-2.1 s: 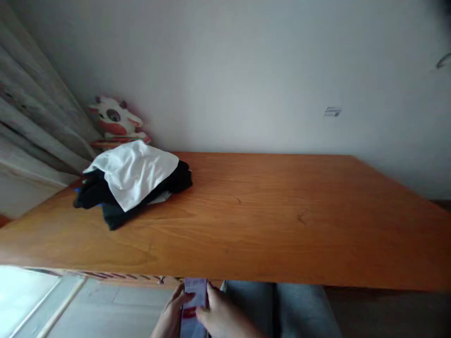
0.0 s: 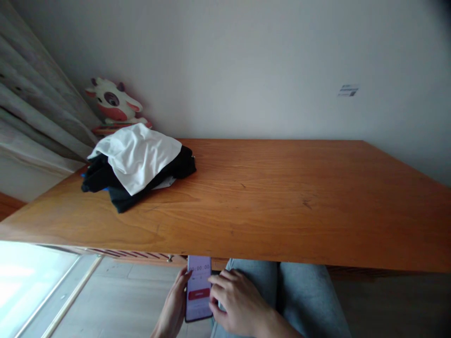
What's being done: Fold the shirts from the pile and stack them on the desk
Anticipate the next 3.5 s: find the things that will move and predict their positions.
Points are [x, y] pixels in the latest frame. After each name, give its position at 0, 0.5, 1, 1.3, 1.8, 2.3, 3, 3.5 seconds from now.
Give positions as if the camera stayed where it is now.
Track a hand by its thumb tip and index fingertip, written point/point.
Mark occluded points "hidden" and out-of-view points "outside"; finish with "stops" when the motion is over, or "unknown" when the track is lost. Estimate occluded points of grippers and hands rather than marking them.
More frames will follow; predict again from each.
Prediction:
smartphone: [199, 287] [199, 286] [200, 287] [200, 289] [200, 291] [204, 333] [245, 184] [252, 185]
left hand: [193, 271]/[195, 266] [193, 270]/[195, 264] [194, 272]/[196, 262] [193, 274]/[197, 264] [191, 276]/[196, 268] [180, 317]/[195, 296] [236, 171]/[239, 169] [239, 173]/[244, 171]
right hand: [210, 304]/[211, 304] [211, 304]/[210, 304] [211, 306]/[209, 304] [212, 307]/[211, 303] [218, 301]/[217, 306] [230, 304]/[215, 285] [252, 170]/[239, 176] [261, 170]/[245, 175]

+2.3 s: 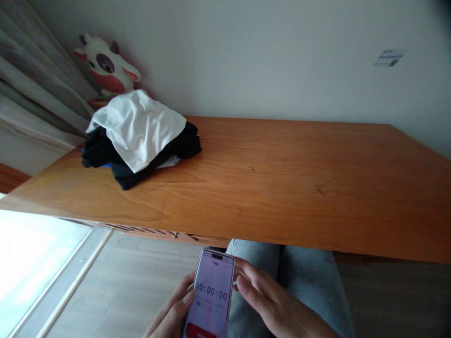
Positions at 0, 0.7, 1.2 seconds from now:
smartphone: [209, 305] [256, 166] [263, 167]
left hand: [187, 290]/[200, 271] [247, 151]/[249, 149] [249, 154]/[253, 153]
right hand: [236, 283]/[221, 263] [265, 150]/[249, 157] [274, 151]/[255, 156]

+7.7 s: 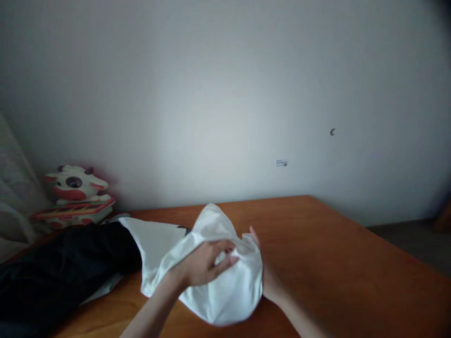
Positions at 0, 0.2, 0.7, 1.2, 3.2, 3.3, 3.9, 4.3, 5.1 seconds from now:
white T-shirt with dark print: [208, 268] [206, 259] [215, 260] [219, 247] [218, 253] [219, 250] [217, 256] [215, 218] [218, 244]
left hand: [238, 260]/[240, 256] [234, 271]/[238, 261] [196, 258]/[193, 241] [200, 259]/[202, 260] [182, 251]/[176, 247] [174, 240]/[166, 239] [189, 250]/[191, 263] [179, 239]/[180, 236] [191, 252]/[187, 245]
right hand: [238, 263]/[245, 232] [240, 259]/[238, 253] unknown

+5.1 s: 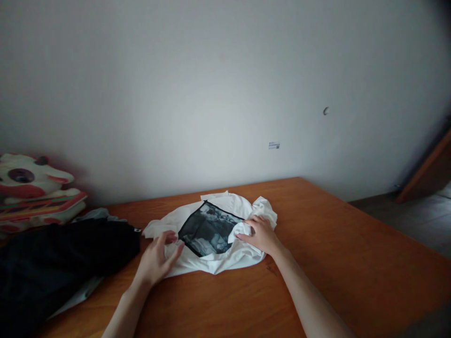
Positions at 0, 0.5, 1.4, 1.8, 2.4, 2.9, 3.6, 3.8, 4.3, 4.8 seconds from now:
white T-shirt with dark print: [210, 233] [214, 236] [210, 255] [209, 257] [213, 238] [214, 234] [209, 237] [211, 238] [219, 236] [219, 238]
left hand: [180, 245]/[175, 237] [160, 238]/[168, 248] [184, 251]/[185, 241] [176, 243]/[178, 240] [183, 257]/[178, 258] [148, 233]/[149, 235] [176, 239]/[171, 235] [180, 242]/[176, 236] [180, 248]/[180, 247] [172, 238]/[170, 246]
right hand: [238, 232]/[243, 226] [282, 204]/[276, 203] [260, 221]/[256, 215] [249, 220]/[248, 217] [259, 209]/[260, 212] [268, 208]/[268, 207] [220, 251]/[217, 236] [229, 232]/[226, 234] [244, 216]/[249, 227] [236, 232]/[234, 226]

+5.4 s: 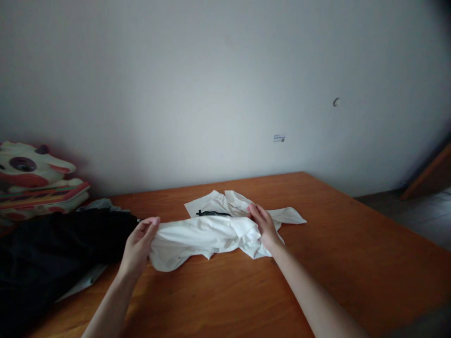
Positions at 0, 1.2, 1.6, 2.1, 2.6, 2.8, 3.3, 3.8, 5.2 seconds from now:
white T-shirt with dark print: [215, 231] [215, 252] [216, 262] [212, 265] [210, 265] [210, 264] [209, 264] [204, 262] [206, 252]
left hand: [161, 220]/[159, 222] [195, 238]/[190, 238] [198, 242]/[199, 229] [180, 237]/[179, 230] [177, 237]/[176, 229] [173, 238]/[171, 229] [173, 235]/[173, 231] [164, 223]/[162, 222] [200, 255]/[188, 231]
right hand: [250, 205]/[247, 214] [243, 219]/[245, 221] [247, 221]/[245, 214] [276, 198]/[273, 203] [279, 200]/[275, 202] [292, 201]/[290, 202] [254, 208]/[254, 208] [275, 201]/[273, 200] [245, 215]/[256, 233]

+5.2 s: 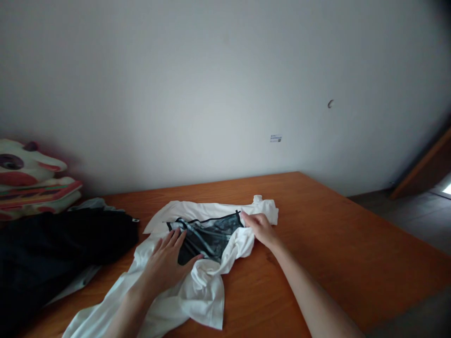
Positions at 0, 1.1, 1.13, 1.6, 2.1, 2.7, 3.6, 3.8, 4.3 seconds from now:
white T-shirt with dark print: [203, 252] [218, 255] [218, 255] [214, 254] [212, 256] [211, 273] [200, 264] [202, 264] [210, 263]
left hand: [197, 254]/[185, 231] [197, 246]/[184, 248] [200, 248]/[184, 249] [188, 248]/[191, 232] [204, 248]/[191, 235] [190, 276]/[209, 270] [165, 237]/[158, 235] [161, 236]/[160, 238] [174, 228]/[166, 233]
right hand: [242, 214]/[253, 232] [246, 218]/[248, 217] [244, 218]/[245, 216] [229, 241]/[227, 237] [236, 228]/[239, 235] [229, 230]/[228, 222] [242, 225]/[240, 222] [254, 214]/[252, 214] [243, 220]/[248, 222]

